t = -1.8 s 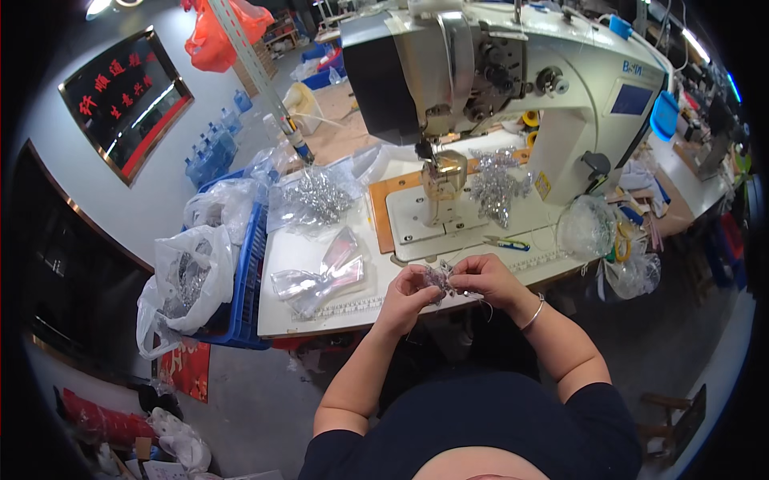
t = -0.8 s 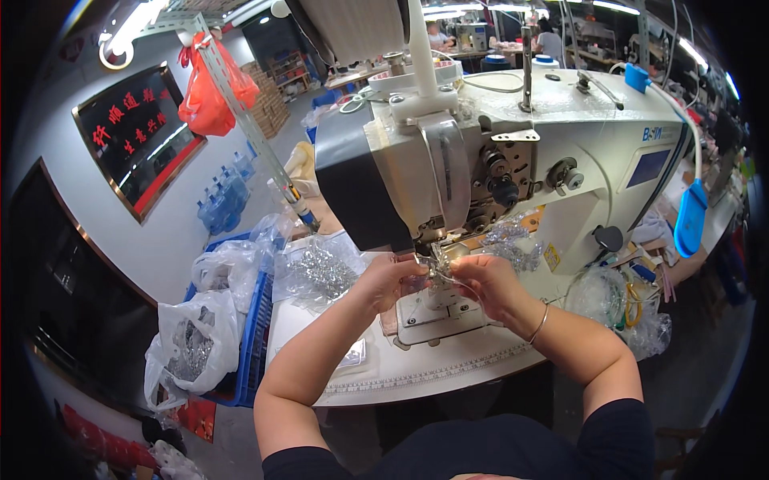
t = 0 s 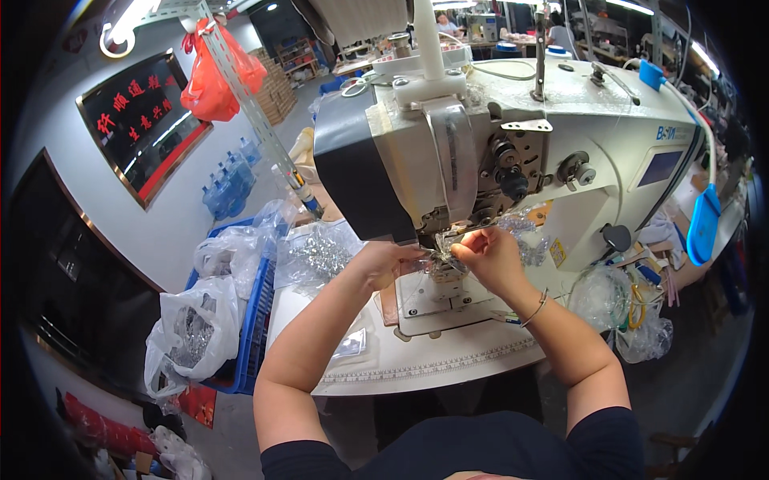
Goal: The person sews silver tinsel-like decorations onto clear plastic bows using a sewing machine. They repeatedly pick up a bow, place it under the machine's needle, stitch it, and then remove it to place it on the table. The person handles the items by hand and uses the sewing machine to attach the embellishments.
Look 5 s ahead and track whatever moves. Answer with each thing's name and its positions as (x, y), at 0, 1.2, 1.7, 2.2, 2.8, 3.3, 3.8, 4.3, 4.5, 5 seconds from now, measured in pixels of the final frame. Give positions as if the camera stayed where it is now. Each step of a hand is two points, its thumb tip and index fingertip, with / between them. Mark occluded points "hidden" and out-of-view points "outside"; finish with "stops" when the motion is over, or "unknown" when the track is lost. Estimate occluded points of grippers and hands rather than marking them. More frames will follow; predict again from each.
clear plastic bow with silver butterfly decoration: (437, 258) (439, 290) (429, 358) (427, 361) (423, 368) (426, 363) (425, 359) (430, 359) stops
green and blue thread snips: (508, 319) (508, 319) (508, 319) (508, 319) (478, 354) (478, 336) (440, 365) (446, 363) (457, 352) (445, 362)
left hand: (421, 251)/(424, 238) (421, 296)/(415, 285) (411, 361)/(410, 350) (422, 369)/(410, 353) (419, 384)/(421, 394) (420, 383)/(423, 387) (422, 386)/(425, 386) (426, 383)/(429, 384) (425, 379)/(428, 377) (430, 383)/(434, 383)
right hand: (456, 248)/(467, 251) (459, 297)/(469, 285) (454, 359)/(466, 314) (479, 344)/(487, 308) (481, 351)/(469, 347) (474, 341)/(475, 322) (449, 373)/(448, 362) (452, 364)/(452, 357) (463, 362)/(463, 351) (455, 369)/(455, 361)

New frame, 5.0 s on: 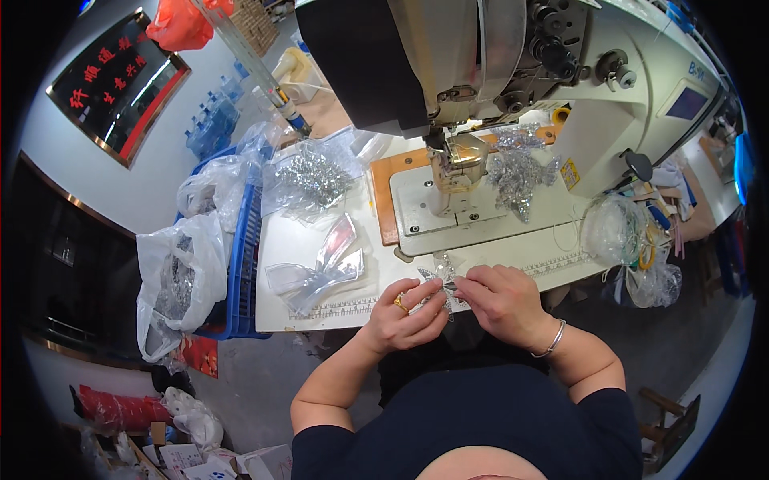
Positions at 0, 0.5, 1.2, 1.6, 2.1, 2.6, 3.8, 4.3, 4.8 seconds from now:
clear plastic bow with silver butterfly decoration: (442, 281) (433, 277) (442, 289) (442, 290) (467, 289) (458, 290) (425, 267) (431, 268) (433, 267)
green and blue thread snips: (454, 287) (518, 242) (541, 248) stops
left hand: (439, 311)/(443, 311) (430, 291)/(419, 275) (431, 291)/(425, 277) (429, 291)/(426, 278) (452, 291)/(449, 273) (440, 286)/(443, 278) (423, 272)/(422, 257) (425, 274)/(409, 253) (416, 265)/(410, 258)
right hand: (467, 295)/(466, 286) (516, 254)/(521, 239) (486, 257)/(482, 255) (487, 258)/(495, 260) (488, 297)/(471, 272) (474, 301)/(473, 295) (470, 296)/(462, 277) (458, 274)/(453, 260) (455, 267)/(455, 260)

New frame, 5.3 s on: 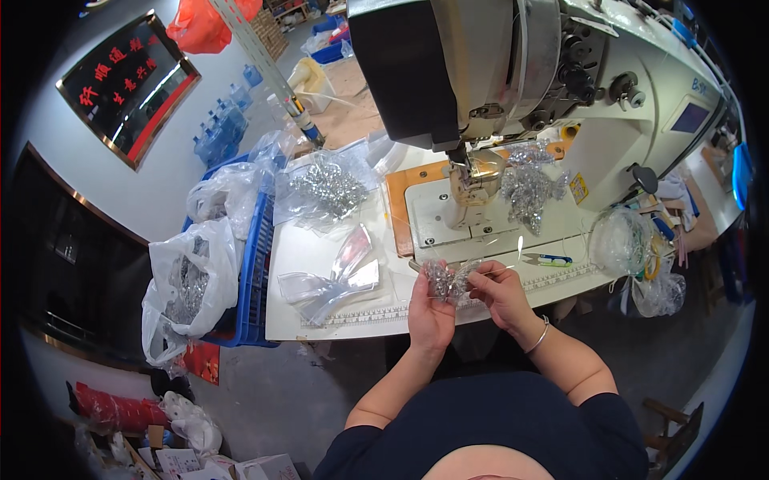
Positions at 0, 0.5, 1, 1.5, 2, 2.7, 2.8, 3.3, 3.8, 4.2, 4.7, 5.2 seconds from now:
clear plastic bow with silver butterfly decoration: (446, 281) (452, 287) (459, 293) (456, 292) (455, 291) (444, 282) (441, 277) (450, 273) (454, 276) (461, 278) (462, 275) (462, 283)
left hand: (423, 278)/(429, 263) (433, 282)/(439, 266) (436, 282)/(449, 270) (430, 282)/(445, 269) (450, 293)/(441, 272) (435, 288)/(427, 270) (430, 282)/(421, 266) (439, 278)/(431, 261) (447, 281)/(439, 264) (448, 280)/(441, 267) (445, 276)/(450, 259) (440, 277)/(456, 262)
right hand: (473, 276)/(474, 272) (462, 286)/(460, 272) (463, 285)/(462, 278) (463, 287)/(461, 281) (464, 274)/(464, 260) (497, 242)/(502, 233) (502, 260)/(510, 253) (472, 282)/(470, 269) (479, 277)/(479, 270) (483, 275)/(483, 269) (487, 258)/(498, 231) (463, 276)/(464, 262)

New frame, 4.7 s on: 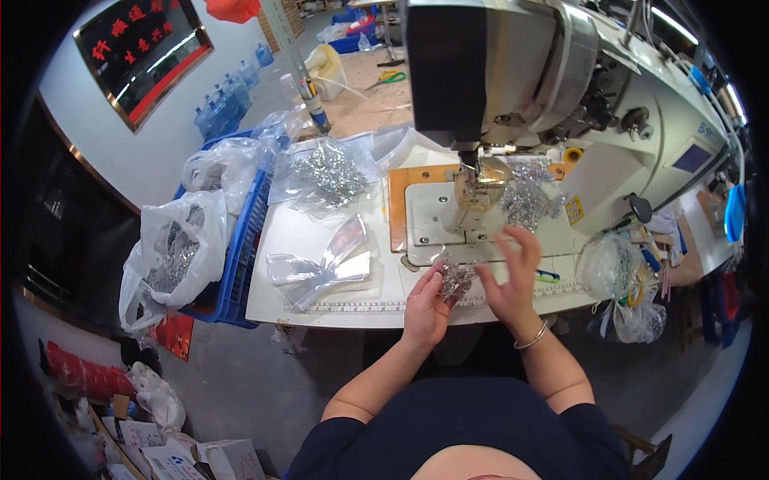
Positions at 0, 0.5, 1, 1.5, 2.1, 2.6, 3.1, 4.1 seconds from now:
clear plastic bow with silver butterfly decoration: (453, 277) (453, 285) (453, 288) (453, 288) (450, 295) (420, 277) (439, 273) (453, 292)
left hand: (437, 276)/(444, 260) (432, 276)/(448, 264) (431, 277)/(448, 267) (434, 280)/(447, 267) (439, 293)/(439, 278) (407, 280)/(403, 268) (429, 276)/(425, 261) (434, 285)/(449, 272)
right hand: (481, 263)/(496, 237) (455, 278)/(457, 264) (458, 282)/(458, 273) (456, 281)/(459, 272) (452, 289)/(450, 278) (487, 259)/(498, 245) (456, 280)/(459, 270) (452, 281)/(455, 273)

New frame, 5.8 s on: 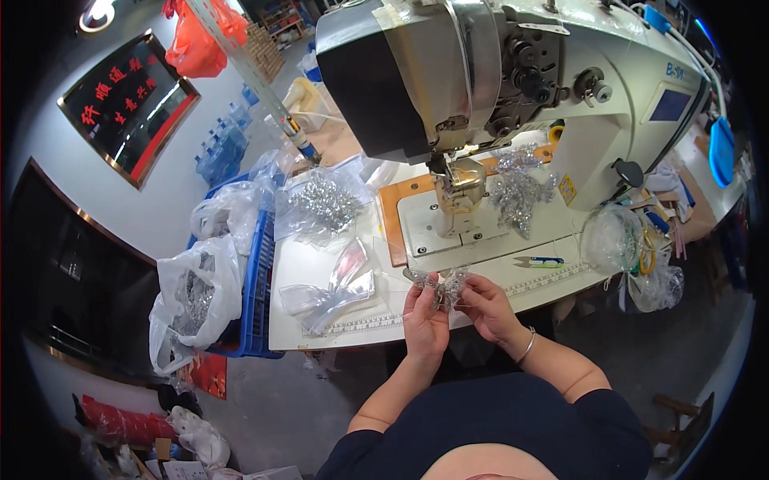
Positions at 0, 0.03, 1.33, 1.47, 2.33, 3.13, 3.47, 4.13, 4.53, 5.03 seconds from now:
clear plastic bow with silver butterfly decoration: (442, 287) (442, 287) (434, 282) (436, 282) (451, 300) (448, 296) (448, 296) (451, 299) (448, 300) (433, 297)
left hand: (427, 290)/(424, 276) (427, 291)/(424, 277) (419, 282)/(418, 271) (420, 283)/(418, 271) (444, 295)/(442, 284) (424, 289)/(440, 278) (424, 289)/(442, 278) (440, 295)/(439, 281) (434, 295)/(434, 283) (411, 301)/(411, 284)
right hand: (466, 291)/(461, 280) (465, 292)/(460, 280) (480, 262)/(474, 257) (475, 267)/(468, 264) (443, 285)/(442, 270) (440, 280)/(445, 275) (441, 279)/(446, 274) (441, 281)/(446, 268) (441, 283)/(444, 274) (462, 319)/(451, 299)

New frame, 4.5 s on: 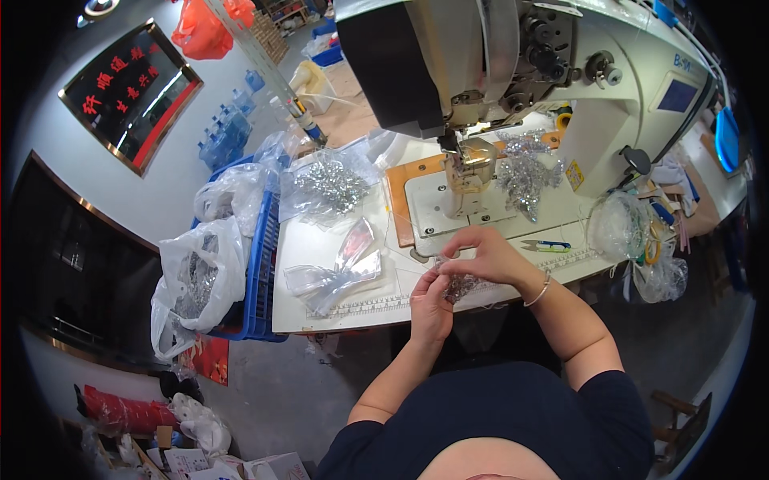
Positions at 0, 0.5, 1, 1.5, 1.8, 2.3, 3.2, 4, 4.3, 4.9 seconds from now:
clear plastic bow with silver butterfly decoration: (457, 281) (441, 277) (445, 265) (433, 252) (435, 258) (433, 272) (430, 246) (449, 248) (454, 242) (458, 201)
left hand: (442, 276)/(442, 264) (420, 281)/(419, 264) (431, 266)/(425, 256) (420, 259)/(415, 248) (434, 267)/(433, 254) (417, 265)/(427, 256) (437, 258)/(434, 245) (425, 304)/(434, 255) (436, 274)/(441, 212) (456, 206)/(450, 193)
right hand: (450, 263)/(453, 254) (470, 300)/(459, 280) (473, 255)/(463, 244) (465, 272)/(480, 237) (446, 261)/(440, 245) (447, 272)/(446, 263) (431, 296)/(430, 256) (466, 246)/(458, 249) (469, 238)/(464, 239) (473, 201)/(471, 209)

